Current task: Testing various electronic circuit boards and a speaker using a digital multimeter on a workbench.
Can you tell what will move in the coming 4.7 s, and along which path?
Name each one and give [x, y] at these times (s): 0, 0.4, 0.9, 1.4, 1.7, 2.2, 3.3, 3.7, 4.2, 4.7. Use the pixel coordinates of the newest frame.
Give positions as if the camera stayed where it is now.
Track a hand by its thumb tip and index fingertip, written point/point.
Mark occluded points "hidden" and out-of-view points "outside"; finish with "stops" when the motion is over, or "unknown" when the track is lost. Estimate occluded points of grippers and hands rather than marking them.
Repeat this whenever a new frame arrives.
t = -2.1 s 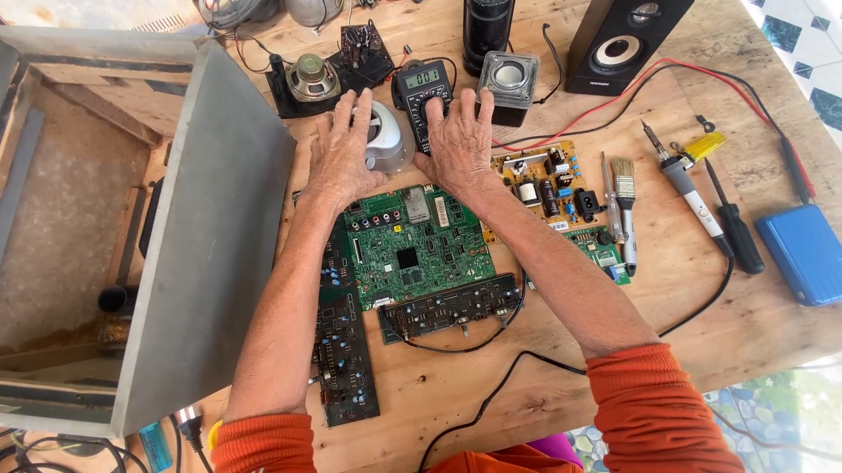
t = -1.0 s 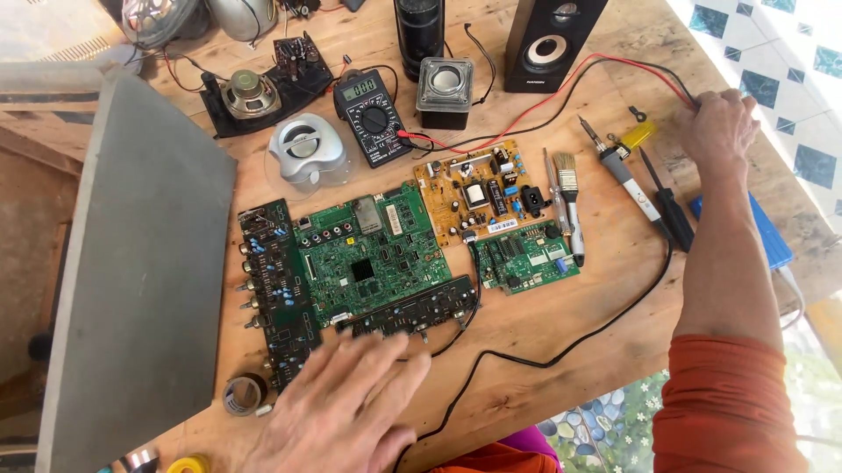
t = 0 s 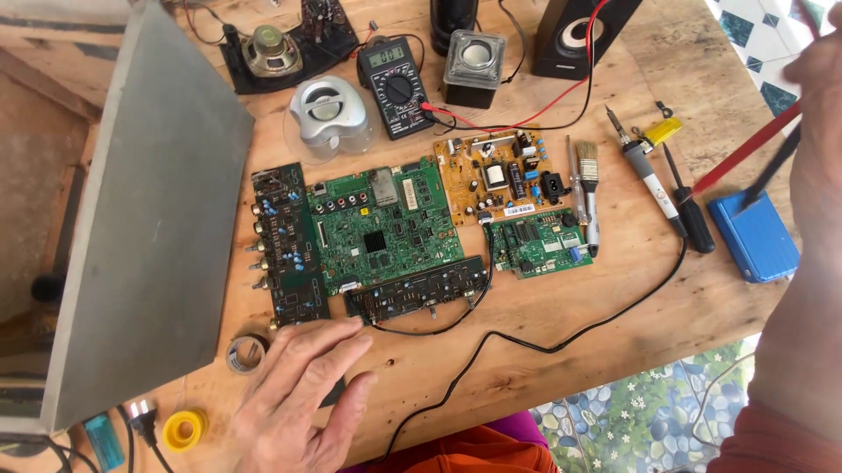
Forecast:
red multimeter probe: [746, 150] [433, 274] [377, 274] [349, 291] [333, 294] [332, 292] [339, 309] [351, 324] stops
black multimeter probe: [772, 168] [444, 285] [424, 267] [484, 245] [510, 214] [528, 224] [523, 227] [525, 237] stops
left hand: [373, 367]/[370, 333] [407, 333]/[393, 273] [390, 293]/[386, 281] [358, 288]/[358, 279] [338, 295]/[339, 284] [336, 290]/[338, 282] [344, 307]/[351, 298] [351, 318]/[359, 311] [348, 316]/[357, 313] [345, 312]/[356, 308]
right hand: [765, 74]/[806, 29] [433, 244]/[425, 206] [403, 271]/[416, 228] [483, 232]/[482, 224] [521, 208]/[520, 205] [508, 221]/[515, 218] stops

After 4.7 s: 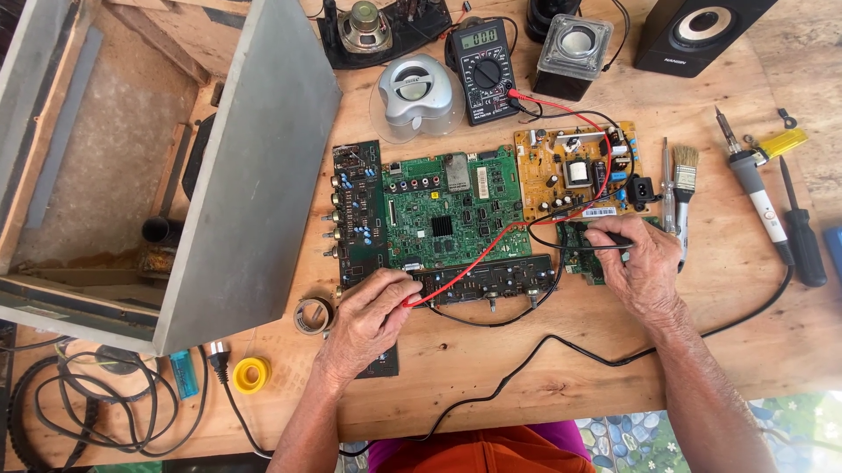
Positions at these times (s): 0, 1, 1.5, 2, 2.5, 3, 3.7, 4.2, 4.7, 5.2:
black multimeter probe: [599, 247] [604, 245] [608, 247] [601, 253] [581, 270] [583, 262] [587, 244] stops
right hand: [592, 227]/[593, 225] [594, 225]/[597, 226] [596, 224]/[599, 224] [592, 233]/[597, 230] [555, 264]/[580, 263] [565, 254]/[576, 253] [575, 247]/[583, 239] stops

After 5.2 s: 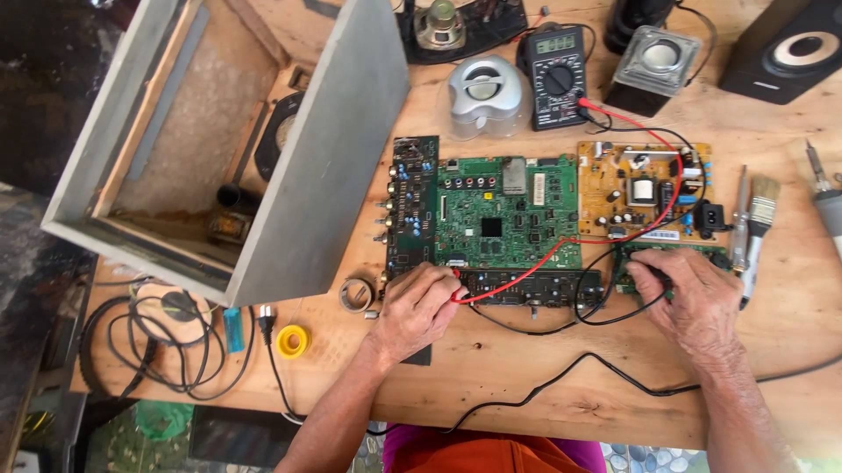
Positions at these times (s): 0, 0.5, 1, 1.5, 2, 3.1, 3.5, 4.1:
black multimeter probe: [643, 265] [643, 265] [645, 266] [647, 268] [655, 268] [671, 257] [665, 255] [661, 251]
left hand: [463, 287]/[454, 288] [462, 286]/[454, 289] [465, 287]/[464, 288] [462, 283]/[455, 285] [463, 280]/[452, 285] [459, 280]/[450, 283] [460, 278]/[450, 277] [450, 275]/[446, 278]
right hand: [634, 260]/[638, 257] [635, 259]/[638, 257] [635, 264]/[633, 257] [635, 265]/[639, 259] [642, 268]/[643, 259] [664, 255]/[657, 248] [658, 253]/[654, 246] [654, 246]/[647, 241]

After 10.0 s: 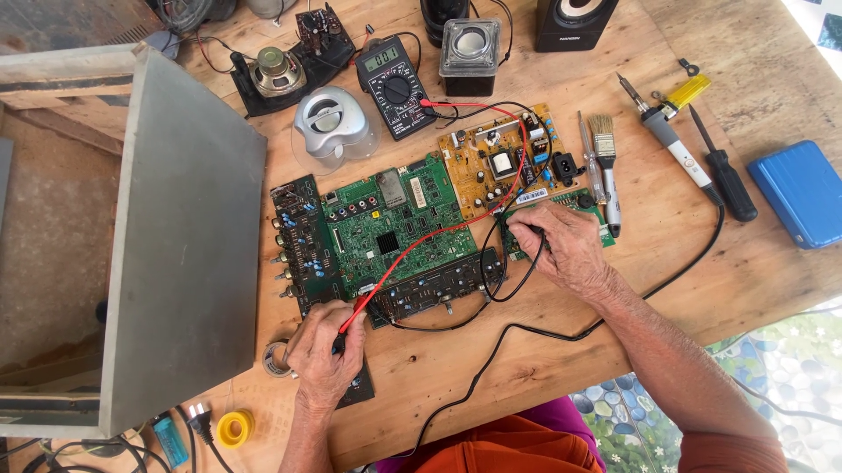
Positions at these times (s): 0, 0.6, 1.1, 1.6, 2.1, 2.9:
black multimeter probe: [526, 225] [525, 224] [524, 225] [565, 215] [543, 217] [531, 219]
right hand: [514, 225]/[514, 219] [513, 224]/[513, 220] [513, 226]/[513, 222] [548, 210]/[536, 210] [525, 213]/[523, 211] [513, 211]/[508, 213]

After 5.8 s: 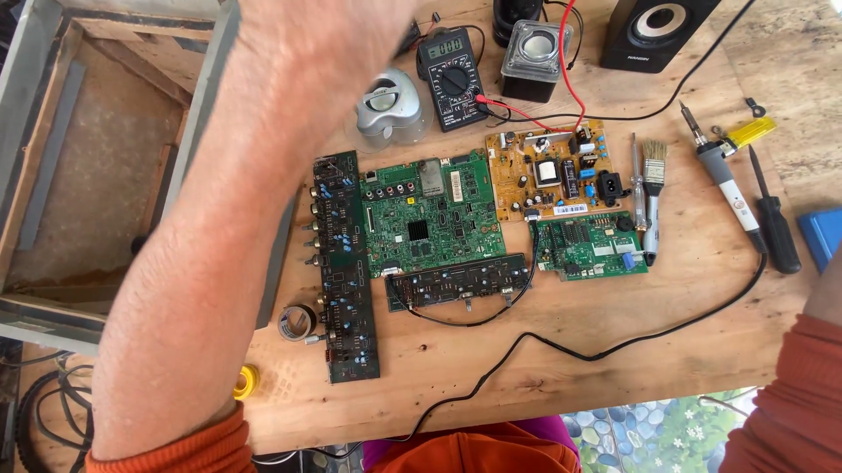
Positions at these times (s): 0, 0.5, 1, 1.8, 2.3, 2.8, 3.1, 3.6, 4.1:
red multimeter probe: hidden hidden [28, 163] [141, 258] [117, 268] [155, 273] [144, 272] [122, 267] [142, 260]
black multimeter probe: hidden hidden [140, 90] [168, 207] [196, 213] [255, 220] [252, 220] [201, 255] [157, 246]
grey wooden speaker cabinet: [125, 164] [125, 164] [125, 164] [116, 200] [135, 188] [189, 188] [192, 183] [173, 186] [164, 192]

